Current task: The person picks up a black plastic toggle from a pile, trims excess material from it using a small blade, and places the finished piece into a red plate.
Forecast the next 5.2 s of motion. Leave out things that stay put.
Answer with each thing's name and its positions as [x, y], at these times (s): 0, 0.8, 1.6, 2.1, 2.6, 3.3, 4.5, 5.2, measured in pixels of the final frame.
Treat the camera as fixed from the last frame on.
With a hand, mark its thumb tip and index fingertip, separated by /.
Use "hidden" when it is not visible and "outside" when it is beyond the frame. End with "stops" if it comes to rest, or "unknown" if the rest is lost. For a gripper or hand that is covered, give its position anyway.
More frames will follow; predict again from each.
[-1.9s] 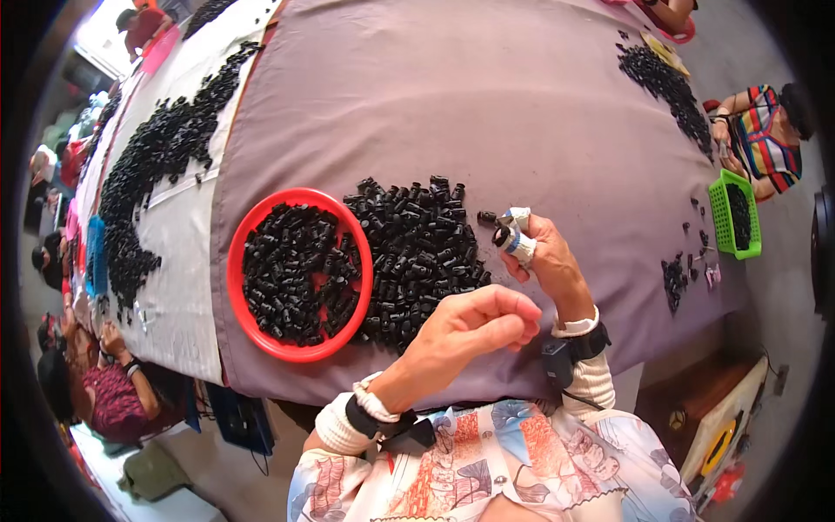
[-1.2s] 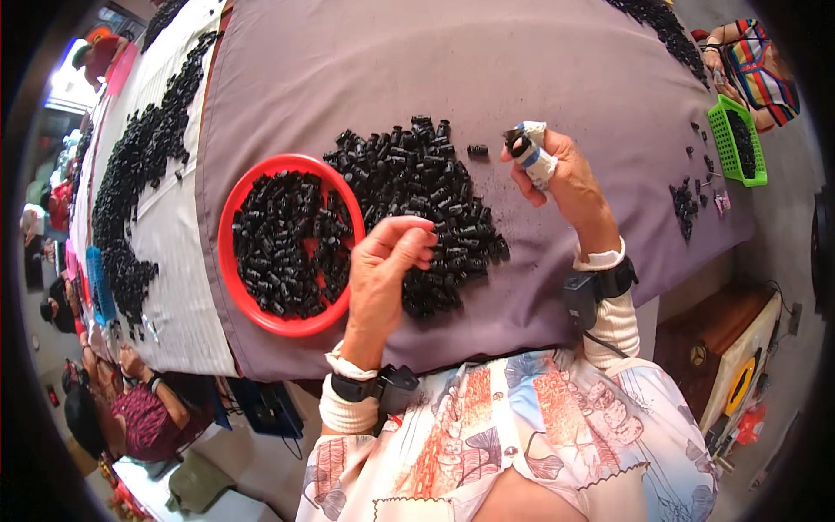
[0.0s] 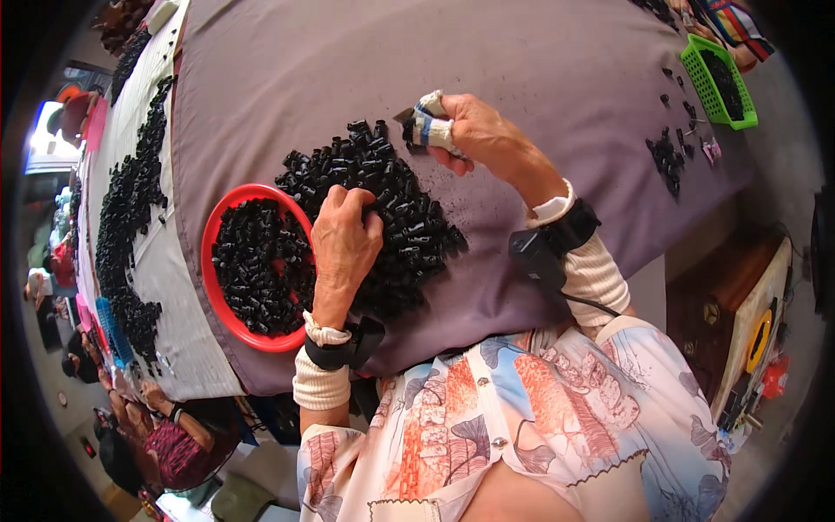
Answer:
small metal blade: [404, 116] [364, 188] [362, 202] [367, 204] [362, 198] [372, 194] [367, 193] [368, 209]
left hand: [372, 213]/[367, 199] [331, 215]/[345, 186] [340, 212]/[352, 191] [338, 211]/[356, 194] [330, 213]/[348, 192] [334, 207]/[351, 188] [333, 209]/[351, 189] [343, 209]/[352, 195]
right hand: [427, 126]/[426, 138] [374, 215]/[389, 204] [372, 241]/[391, 209] [376, 242]/[401, 212] [372, 243]/[391, 210] [380, 236]/[393, 213] [374, 237]/[390, 208] [375, 246]/[394, 215]

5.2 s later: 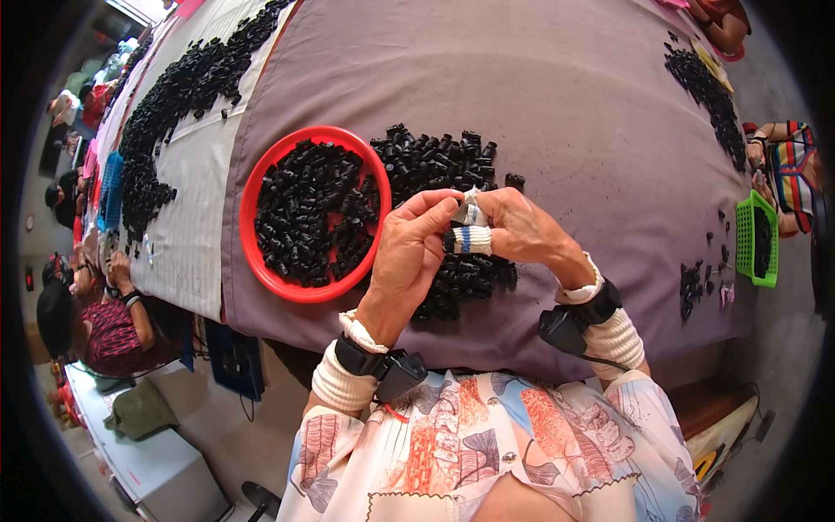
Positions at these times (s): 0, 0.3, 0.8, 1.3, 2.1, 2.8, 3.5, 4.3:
small metal blade: [462, 211] [474, 200] [526, 153] [520, 175] [484, 171] [462, 187] [474, 174] [468, 185]
black plastic toggle: [514, 181] [514, 181] [514, 181] [506, 201] [450, 196] [459, 202] [460, 192] [461, 200]
left hand: [445, 200]/[456, 193] [441, 193]/[457, 185] [320, 197]/[321, 182] [474, 233]/[480, 223] [428, 187]/[450, 175] [436, 188]/[455, 176] stops
right hand: [455, 246]/[478, 228] [464, 234]/[482, 219] [521, 174]/[525, 176] [520, 190]/[530, 183] [471, 201]/[480, 197] [462, 228]/[479, 208] [463, 211]/[479, 193] [473, 216]/[479, 208]

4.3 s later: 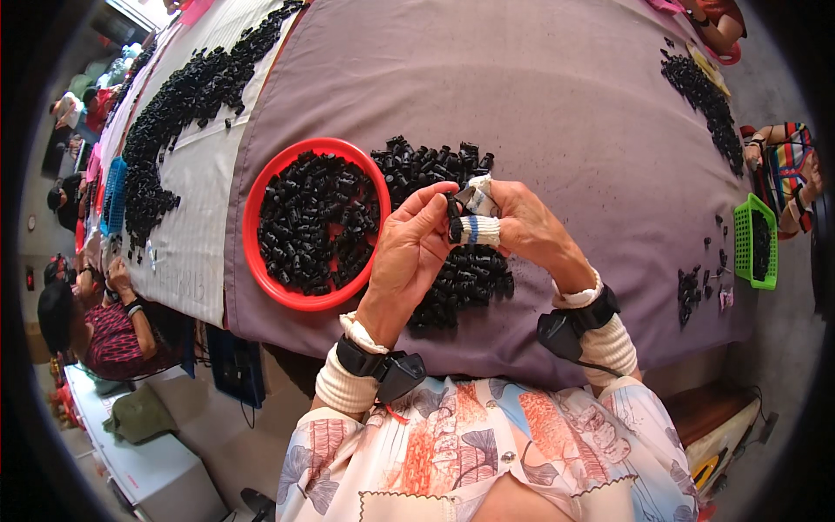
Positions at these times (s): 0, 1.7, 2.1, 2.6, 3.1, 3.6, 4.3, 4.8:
small metal blade: [465, 196] [460, 204] [461, 205] [468, 204] [454, 227] [524, 198] [544, 190] [549, 188]
black plastic toggle: [454, 210] [454, 218] [458, 217] [467, 216] [420, 207] hidden hidden hidden
pile of black plastic toggles: [433, 170] [433, 170] [433, 170] [433, 170] [433, 170] [433, 170] [452, 234] [465, 247]
left hand: [435, 195]/[450, 182] [433, 199]/[450, 192] [440, 201]/[454, 195] [446, 198]/[460, 192] [393, 195]/[405, 184] [377, 225]/[379, 209] [449, 143]/[422, 111] [477, 208]/[462, 175]
right hand: [469, 226]/[475, 218] [456, 242]/[479, 226] [456, 241]/[476, 225] [460, 239]/[480, 225] [456, 257]/[470, 242] [518, 219]/[523, 227] [544, 210]/[542, 215] [548, 206]/[544, 212]

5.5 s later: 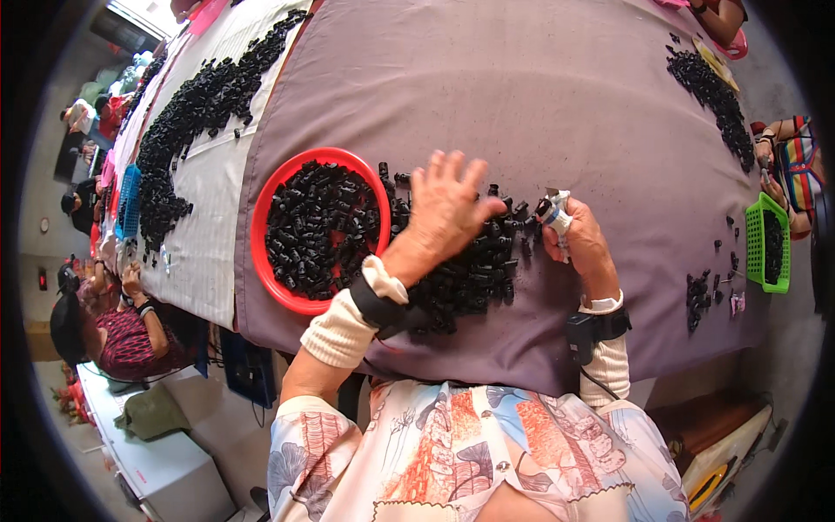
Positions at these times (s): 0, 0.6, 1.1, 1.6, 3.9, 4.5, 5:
small metal blade: [551, 193] [548, 191] [550, 189] [548, 190] [522, 226] [528, 222] [536, 218]
left hand: [497, 202]/[478, 163] [463, 204]/[444, 172] [344, 174]/[365, 138] [346, 167]/[361, 126] unknown
right hand: [552, 210]/[545, 218] [545, 208]/[540, 215] [553, 209]/[543, 215] [548, 207]/[540, 215] [521, 242]/[524, 230] [524, 241]/[529, 233] [533, 234]/[535, 235]

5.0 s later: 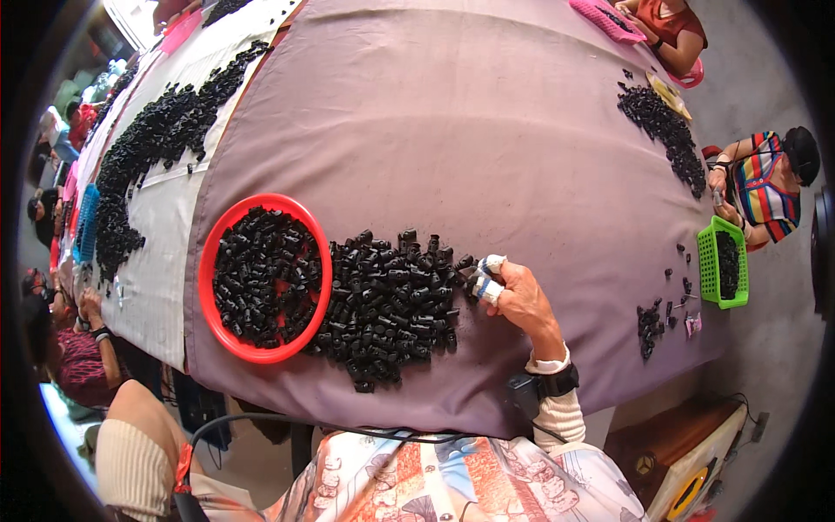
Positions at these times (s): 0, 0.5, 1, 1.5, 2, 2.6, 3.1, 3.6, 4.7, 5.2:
small metal blade: [478, 268] [493, 255] [410, 369] [420, 328] [429, 286] [507, 240] [499, 224] [496, 227] [421, 224] [405, 228]
pile of black plastic toggles: [389, 303] [389, 303] [389, 303] [388, 293] [382, 283] [402, 283] [384, 290] [386, 284] [383, 304] [383, 304]
right hand: [474, 283]/[476, 284] [492, 270]/[485, 269] [427, 382]/[416, 372] [430, 345]/[420, 341] [429, 304]/[424, 302] [503, 251]/[498, 248] [492, 242]/[484, 238] [492, 244]/[483, 236] [424, 240]/[422, 243] [417, 246]/[421, 252]

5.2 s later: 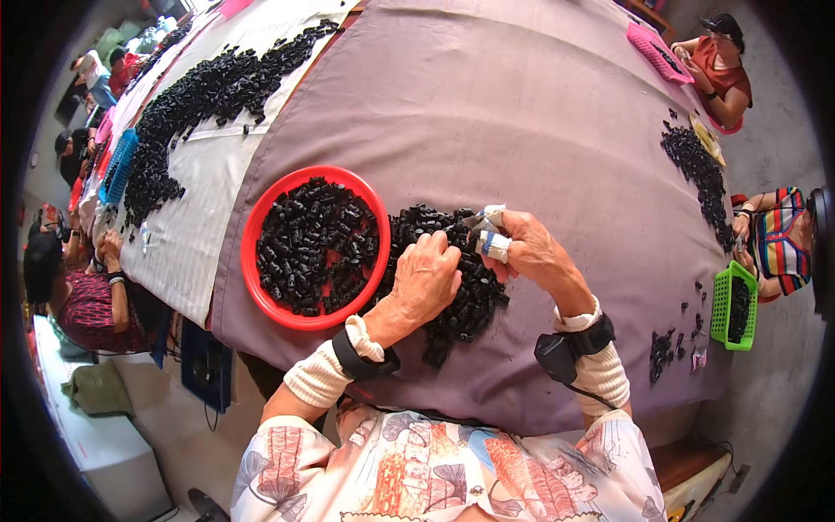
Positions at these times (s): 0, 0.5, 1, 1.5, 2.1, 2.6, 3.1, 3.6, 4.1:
small metal blade: [474, 219] [469, 234] [454, 257] [469, 250] [472, 244] [481, 223] [487, 225] [500, 235] [469, 248]
black plastic toggle: hidden [435, 256] [431, 265] [441, 264] [451, 271] [448, 271] [446, 271] [444, 272] [447, 257]
left hand: [456, 274]/[449, 263] [422, 242]/[427, 238] [412, 255]/[429, 241] [423, 256]/[433, 241] [438, 273]/[449, 251] [480, 276]/[484, 273] [476, 296]/[479, 293] [437, 257]/[451, 242] [439, 252]/[445, 222]
right hand: [482, 237]/[484, 244] [468, 251]/[460, 251] [446, 278]/[451, 275] [444, 283]/[454, 260] [459, 268]/[461, 255] [469, 245]/[466, 247] [462, 254]/[470, 241] [490, 249]/[482, 246] [456, 270]/[453, 252]

